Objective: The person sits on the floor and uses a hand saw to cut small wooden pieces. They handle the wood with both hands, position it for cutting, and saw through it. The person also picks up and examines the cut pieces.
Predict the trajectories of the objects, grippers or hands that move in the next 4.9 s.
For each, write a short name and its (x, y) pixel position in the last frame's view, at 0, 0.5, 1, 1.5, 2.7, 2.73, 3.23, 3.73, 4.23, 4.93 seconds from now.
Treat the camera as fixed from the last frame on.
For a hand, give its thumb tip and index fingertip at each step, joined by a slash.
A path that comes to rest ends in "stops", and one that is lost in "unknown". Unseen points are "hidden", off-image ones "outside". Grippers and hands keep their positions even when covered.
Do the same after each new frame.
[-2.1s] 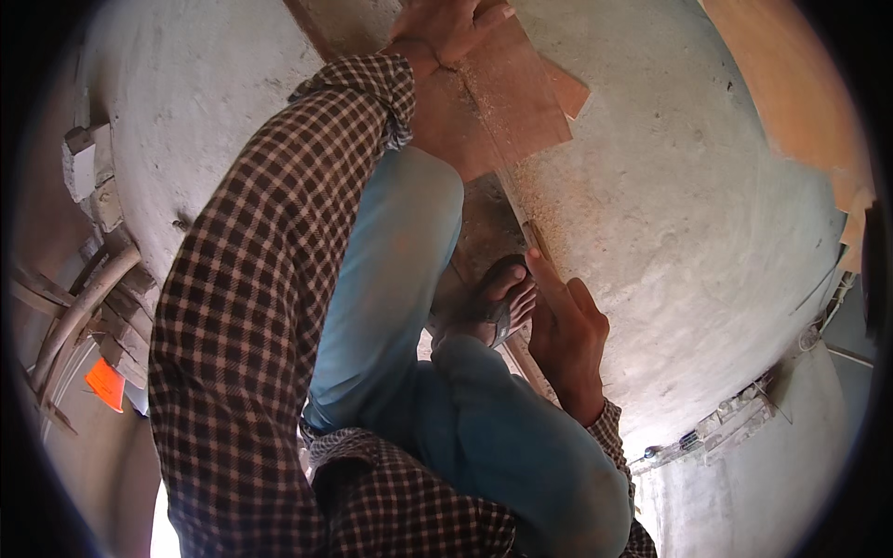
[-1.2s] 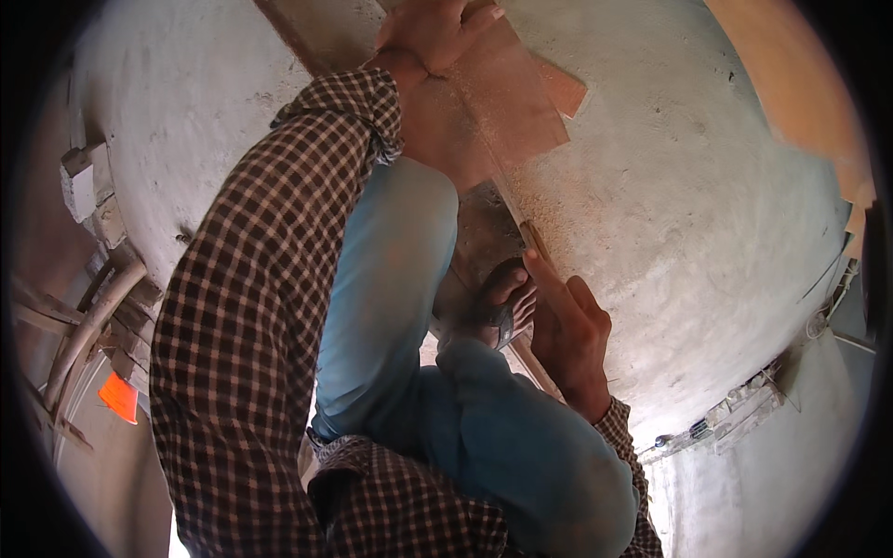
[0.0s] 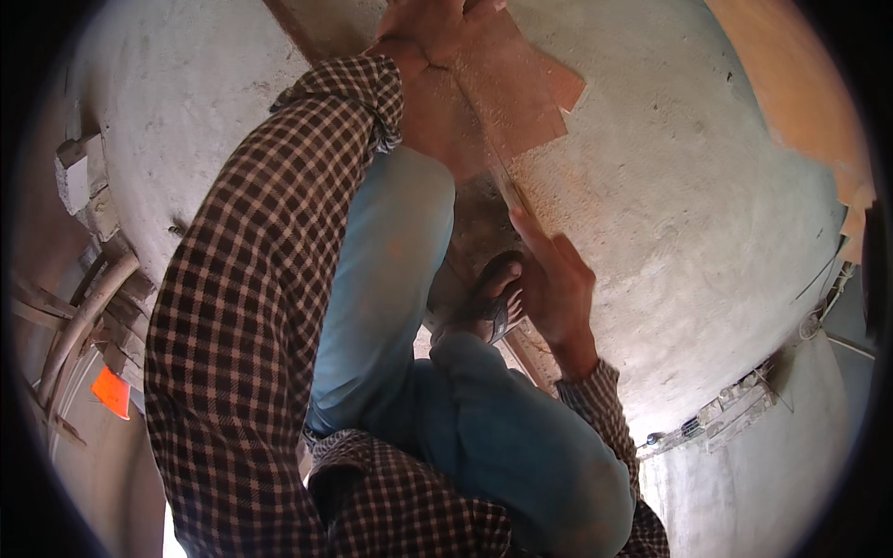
hand saw with wooden handle: (505, 186) (528, 230) (511, 201) (499, 171) (489, 161) (485, 158) (483, 164) (493, 162) (491, 160) (500, 195)
reddish plywood piece with pale edge patches: (502, 86) (502, 87) (498, 84) (494, 85) (489, 74) (488, 72) (480, 74) (487, 65) (489, 65) (486, 74)
left hand: (494, 16)/outside (486, 13)/outside (480, 21)/(476, 1) outside outside outside outside outside outside outside
right hand: (531, 258)/(518, 210) (546, 297)/(537, 253) (535, 272)/(523, 225) (515, 234)/(501, 192) (494, 231)/(490, 182) (497, 243)/(494, 195) (506, 241)/(490, 200) (513, 237)/(499, 192) (509, 235)/(494, 191) (518, 260)/(506, 218)

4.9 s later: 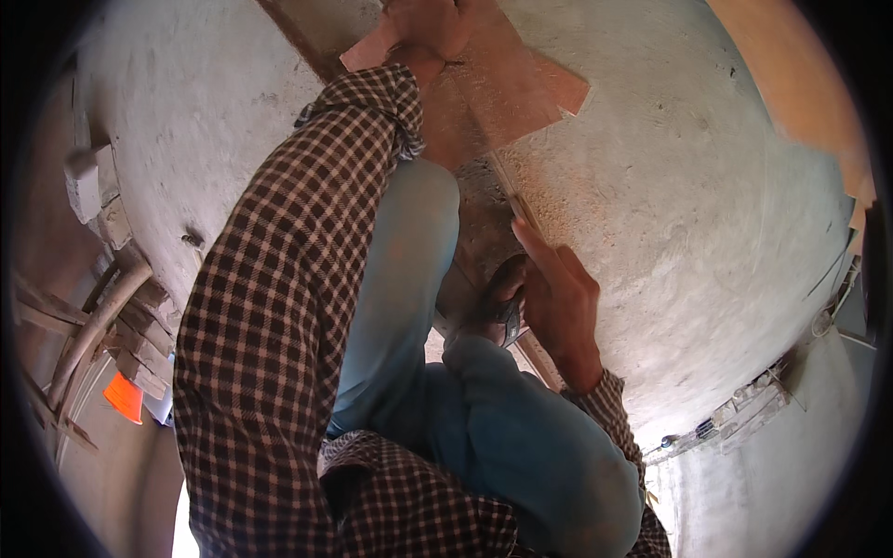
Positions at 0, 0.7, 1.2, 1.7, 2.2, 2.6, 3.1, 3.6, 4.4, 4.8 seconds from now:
hand saw with wooden handle: (513, 199) (527, 194) (506, 166) (501, 161) (514, 170) (537, 223) (524, 217) (568, 167) (516, 212) (488, 237)
reddish plywood piece with pale edge patches: (494, 78) (512, 66) (498, 65) (501, 73) (507, 75) (506, 73) (505, 60) (493, 5) (259, 326) (156, 292)
left hand: outside outside outside outside outside outside outside outside (196, 386)/(218, 352) (129, 300)/(128, 269)
right hand: (532, 264)/(520, 223) (547, 274)/(539, 229) (528, 243)/(516, 196) (520, 232)/(509, 186) (535, 238)/(522, 193) (560, 292)/(551, 253) (546, 275)/(542, 238) (561, 215)/(575, 195) (571, 287)/(519, 291) (192, 319)/(186, 276)

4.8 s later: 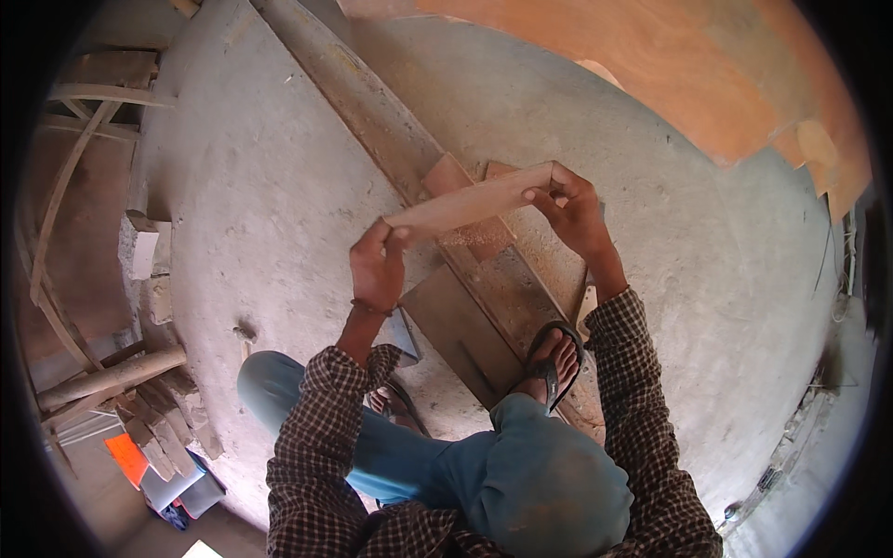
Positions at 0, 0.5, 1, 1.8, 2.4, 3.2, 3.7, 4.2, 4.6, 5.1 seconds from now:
reddish plywood piece with pale edge patches: (472, 202) (386, 237) (373, 253) (357, 281) (396, 247) (394, 270) (386, 282) (387, 263) (388, 276) (377, 300)
left hand: (397, 228)/(395, 214) (345, 225)/(387, 218) (333, 244)/(365, 236) (324, 267)/(356, 261) (367, 283)/(384, 284) (321, 263)/(343, 280) (308, 258)/(334, 267) (350, 277)/(355, 275) (343, 275)/(348, 273) (331, 264)/(333, 266)
right hand: (525, 195)/(534, 175) (431, 285)/(416, 268) (425, 300)/(434, 307) (387, 283)/(393, 292) (408, 256)/(413, 261) (409, 278)/(413, 273) (455, 270)/(444, 271) (414, 316)/(418, 304) (413, 332)/(409, 331) (435, 332)/(422, 355)

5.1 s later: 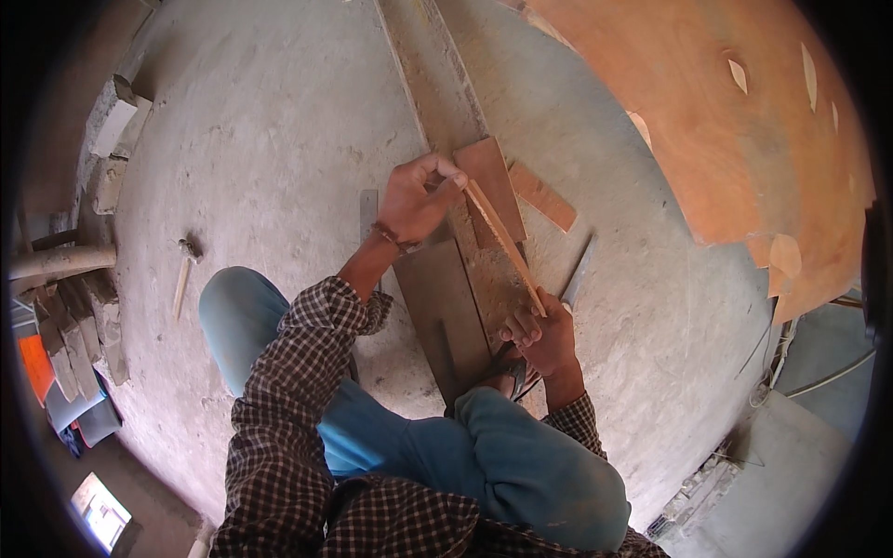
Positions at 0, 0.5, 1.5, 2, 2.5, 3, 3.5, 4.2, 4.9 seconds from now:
reddish plywood piece with pale edge patches: (502, 239) (489, 248) (515, 221) (524, 218) (517, 225) (511, 229) (487, 266) (468, 251) (443, 234)
left hand: (460, 178)/(458, 182) (468, 173)/(467, 179) (482, 200)/(484, 214) (490, 213)/(489, 211) (495, 204)/(504, 206) (472, 182)/(482, 176) (468, 184)/(470, 183) (462, 236)/(457, 235) (421, 210)/(405, 158)
right hand: (541, 290)/(534, 310) (559, 281)/(537, 305) (537, 266)/(530, 272) (550, 236)/(543, 237) (551, 253)/(546, 251) (531, 257)/(541, 232) (515, 272)/(516, 263) (495, 254)/(497, 246) (510, 259)/(515, 261)

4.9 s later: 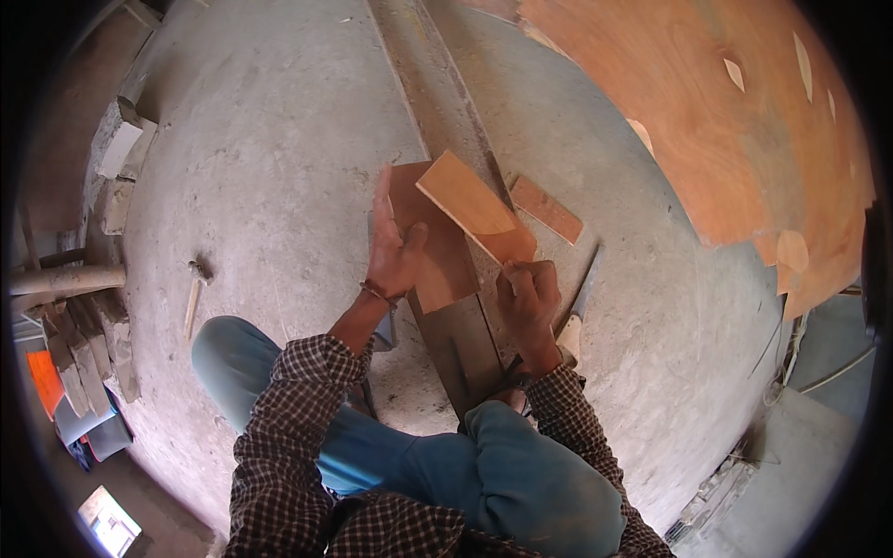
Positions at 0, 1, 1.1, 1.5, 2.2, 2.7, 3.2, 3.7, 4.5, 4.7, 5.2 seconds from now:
reddish plywood piece with pale edge patches: (434, 244) (438, 247) (438, 256) (441, 235) (440, 224) (414, 222) (409, 241) (402, 252) (396, 204) (393, 206) (439, 196)
two-tone plywood rectangle: (477, 209) (495, 217) (489, 222) (504, 228) (501, 219) (454, 223) (451, 234) (444, 248) (465, 247) (447, 269) (430, 282)
left hand: (411, 221)/(393, 170) (443, 212)/(443, 195) (450, 220)/(449, 200) (438, 222)/(446, 206) (467, 230)/(443, 202) (440, 225)/(430, 200) (428, 214)/(425, 210) (417, 207)/(415, 223) (379, 182)/(376, 157) (368, 187)/(372, 181) (429, 233)/(453, 223)
right hand: (504, 268)/(508, 270) (536, 259)/(538, 263) (529, 262)/(530, 265) (506, 265)/(487, 248) (568, 259)/(471, 250) (517, 252)/(449, 243) (473, 280)/(452, 275) (462, 295)/(451, 286) (473, 276)/(474, 291) (452, 296)/(471, 303) (502, 212)/(481, 206)

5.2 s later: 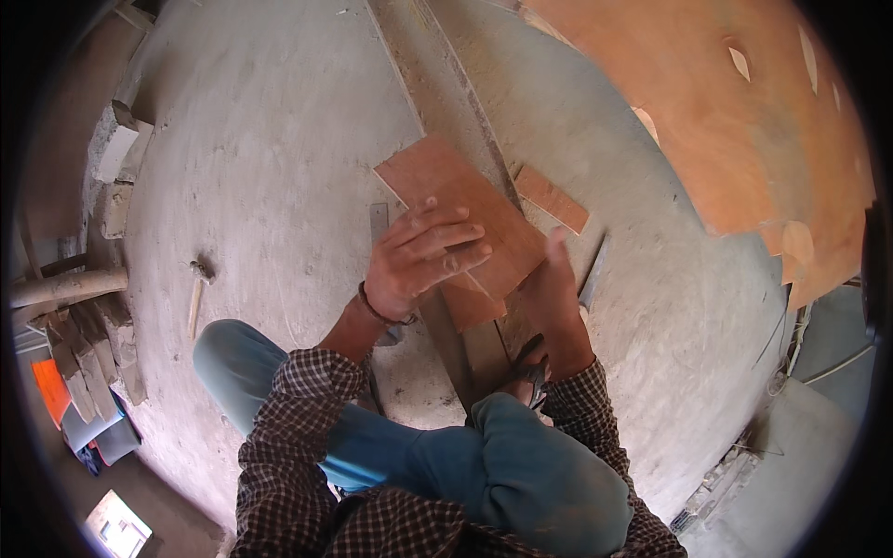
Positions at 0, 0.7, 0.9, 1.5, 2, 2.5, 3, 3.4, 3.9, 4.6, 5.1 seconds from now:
reddish plywood piece with pale edge patches: (465, 213) (456, 213) (441, 221) (447, 226) (456, 235) (455, 243) (447, 248) (496, 218) (511, 242) (530, 235) (538, 232)
left hand: (455, 252)/(482, 245) (426, 215)/(416, 191) (409, 202)/(426, 195) (411, 211)/(390, 184) (426, 213)/(411, 188) (432, 220)/(430, 204) (416, 215)/(423, 204) (463, 272)/(461, 235) (467, 276)/(482, 261) (476, 271)/(486, 249) (480, 266)/(492, 238)
right hand: (530, 231)/(505, 221) (493, 278)/(495, 252) (485, 283)/(475, 249) (473, 294)/(485, 273) (490, 277)/(492, 262) (463, 292)/(440, 287) (482, 281)/(468, 272) (501, 275)/(498, 257) (540, 252)/(528, 265) (557, 248)/(546, 257) (558, 247)/(548, 246)

